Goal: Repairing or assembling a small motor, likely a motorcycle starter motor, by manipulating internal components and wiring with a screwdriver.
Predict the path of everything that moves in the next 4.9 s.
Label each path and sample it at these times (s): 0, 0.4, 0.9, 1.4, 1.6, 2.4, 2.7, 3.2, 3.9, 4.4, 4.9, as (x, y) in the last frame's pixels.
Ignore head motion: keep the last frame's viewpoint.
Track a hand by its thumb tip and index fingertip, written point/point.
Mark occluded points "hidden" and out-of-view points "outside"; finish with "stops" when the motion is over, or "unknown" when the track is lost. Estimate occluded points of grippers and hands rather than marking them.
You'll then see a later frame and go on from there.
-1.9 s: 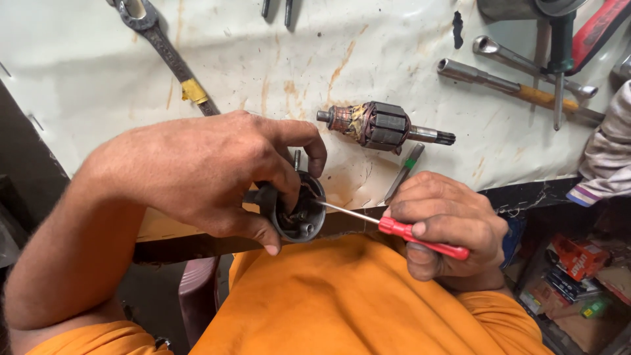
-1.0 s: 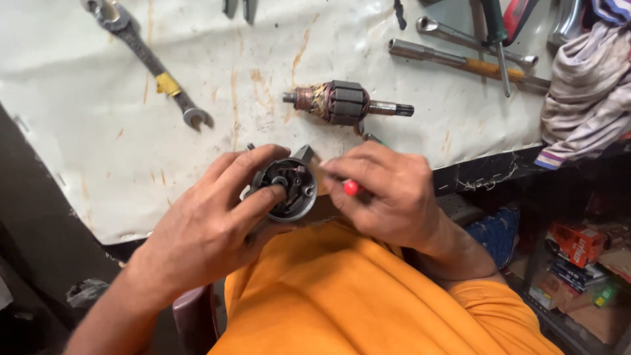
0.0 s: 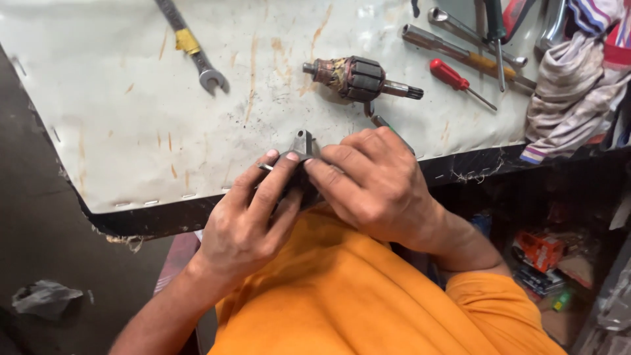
left hand: (285, 202)/(290, 185) (286, 200)/(289, 181) (291, 194)/(290, 178) (284, 189)/(289, 177) (285, 188)/(289, 175) (285, 197)/(288, 185) (286, 201)/(287, 191) (286, 196)/(286, 192) (285, 209)/(289, 187) (287, 214)/(290, 191) (288, 218)/(288, 194)
right hand: (318, 177)/(312, 159) (305, 176)/(317, 164) (300, 185)/(313, 172) (305, 185)/(310, 175) (305, 181)/(308, 165) (310, 195)/(312, 177) (309, 194)/(313, 179) (308, 178)/(321, 171) (304, 173)/(314, 128) (303, 180)/(299, 145) (301, 190)/(295, 152)

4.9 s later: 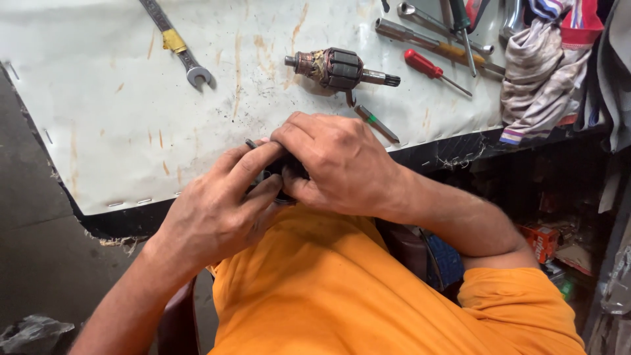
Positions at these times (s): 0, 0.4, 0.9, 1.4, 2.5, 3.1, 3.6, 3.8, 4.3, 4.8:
small red-handled screwdriver: (437, 72) (437, 72) (437, 72) (437, 72) (437, 72) (432, 81) (359, 209) (351, 203) (341, 210) (354, 194)
left hand: (276, 206)/(273, 181) (275, 201)/(273, 178) (275, 192)/(281, 168) (273, 190)/(278, 168) (268, 193)/(276, 164) (260, 203)/(271, 173) (272, 196)/(279, 165) stops
right hand: (285, 174)/(275, 137) (286, 169)/(281, 142) (291, 158)/(285, 133) (292, 160)/(286, 132) (372, 113)/(376, 91) (414, 86)/(432, 68) (347, 211)/(369, 195) (339, 203)/(359, 190) (327, 210)/(346, 202) (350, 197)/(368, 174)

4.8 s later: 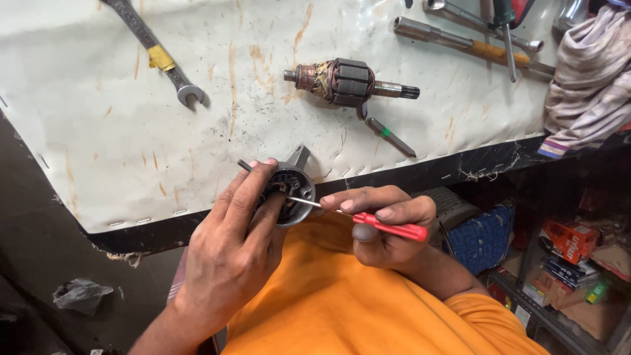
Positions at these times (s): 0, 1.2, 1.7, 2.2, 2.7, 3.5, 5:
small red-handled screwdriver: (363, 218) (341, 228) (344, 229) (355, 212) (353, 200) (390, 238) (323, 221)
right hand: (356, 229)/(375, 210) (329, 239)/(357, 225) (324, 241)/(353, 229) (342, 225)/(366, 209) (350, 205)/(372, 191) (415, 260)/(388, 216) (293, 223)/(293, 211)

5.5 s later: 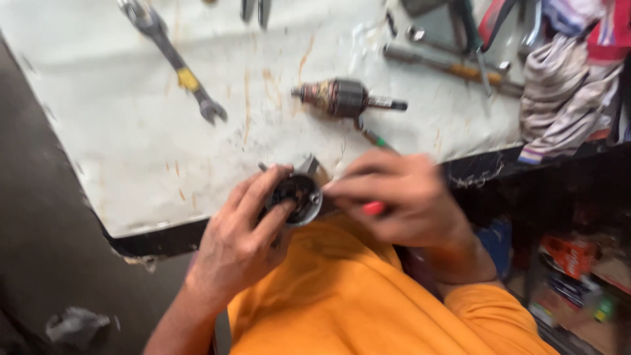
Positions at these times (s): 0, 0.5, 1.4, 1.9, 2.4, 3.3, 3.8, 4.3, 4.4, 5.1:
small red-handled screwdriver: (375, 206) (329, 181) (324, 214) (329, 199) (353, 180) (327, 207) (328, 187) (342, 180) (349, 173) (369, 224)
left hand: (284, 224)/(290, 200) (284, 218)/(287, 195) (296, 219)/(296, 204) (298, 217)/(297, 194) (280, 228)/(294, 196) (287, 225)/(290, 206) (287, 226)/(287, 208) (286, 227)/(294, 200) (286, 228)/(294, 200) (288, 221)/(297, 199)
right hand: (355, 198)/(334, 184) (303, 200)/(292, 188) (303, 212)/(302, 195) (304, 197)/(304, 185) (318, 191)/(314, 179) (308, 205)/(296, 194) (305, 198)/(320, 181) (311, 196)/(329, 183) (317, 199)/(336, 186) (389, 261)/(378, 224)

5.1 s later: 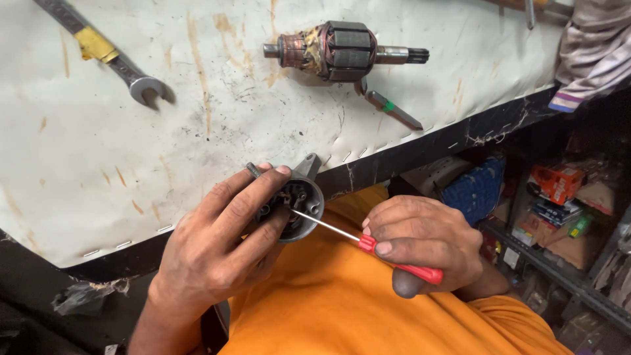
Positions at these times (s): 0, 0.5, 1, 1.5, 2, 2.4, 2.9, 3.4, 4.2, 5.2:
gray metal motor end cap with brushes: (290, 207) (288, 209) (284, 208) (290, 212) (289, 215) (286, 215) (287, 215) (288, 216) (283, 220) (287, 223)
small red-handled screwdriver: (371, 245) (348, 252) (340, 263) (346, 256) (353, 251) (358, 232) (401, 229) (375, 231) (314, 228) (328, 250)
left hand: (272, 230)/(281, 208) (275, 224)/(282, 206) (280, 223)/(283, 207) (271, 237)/(283, 209) (268, 240)/(282, 212) (267, 242)/(282, 214) (267, 243)/(280, 216) (269, 246)/(281, 216) (273, 250)/(278, 220) (270, 253)/(274, 221)
right hand: (396, 292)/(381, 243) (361, 295)/(357, 255) (347, 288)/(346, 276) (353, 297)/(355, 264) (369, 290)/(368, 254) (378, 259)/(376, 227) (446, 242)/(419, 220) (326, 229)/(329, 216) (300, 227)/(291, 217) (295, 246)/(299, 233)

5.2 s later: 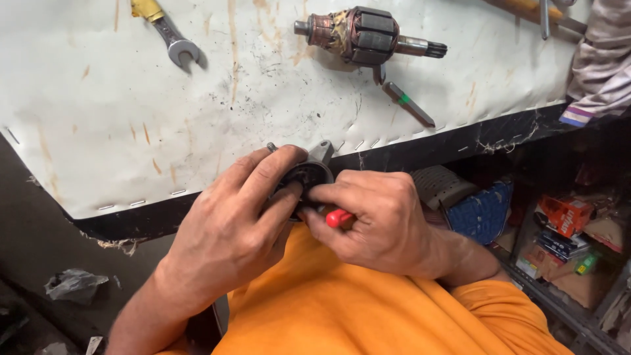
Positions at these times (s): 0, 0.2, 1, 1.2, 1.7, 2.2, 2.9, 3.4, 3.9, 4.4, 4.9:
gray metal motor end cap with brushes: (305, 187) (305, 188) (303, 188) (304, 187) (307, 187) (306, 192) (291, 204) (289, 205) (277, 209) (270, 207) (273, 212)
small red-handled screwdriver: (341, 217) (342, 214) (342, 219) (340, 221) (344, 217) (449, 246) (435, 188) (415, 184) (331, 207) (304, 195) (298, 210)
left hand: (285, 215)/(294, 182) (289, 213)/(293, 185) (282, 215)/(288, 191) (279, 212)/(285, 191) (282, 208)/(282, 194) (281, 220)/(293, 197) (288, 257)/(280, 220) (278, 252)/(270, 215) (251, 259)/(263, 222) (241, 263)/(261, 222) (248, 264)/(271, 229)
right hand: (309, 212)/(316, 197) (311, 210)/(317, 196) (311, 206)/(310, 195) (310, 205)/(310, 195) (312, 205)/(313, 193) (390, 210)/(382, 196) (521, 202)/(451, 172) (434, 184)/(400, 185) (307, 210)/(291, 197) (288, 207)/(284, 192) (291, 221)/(289, 208)

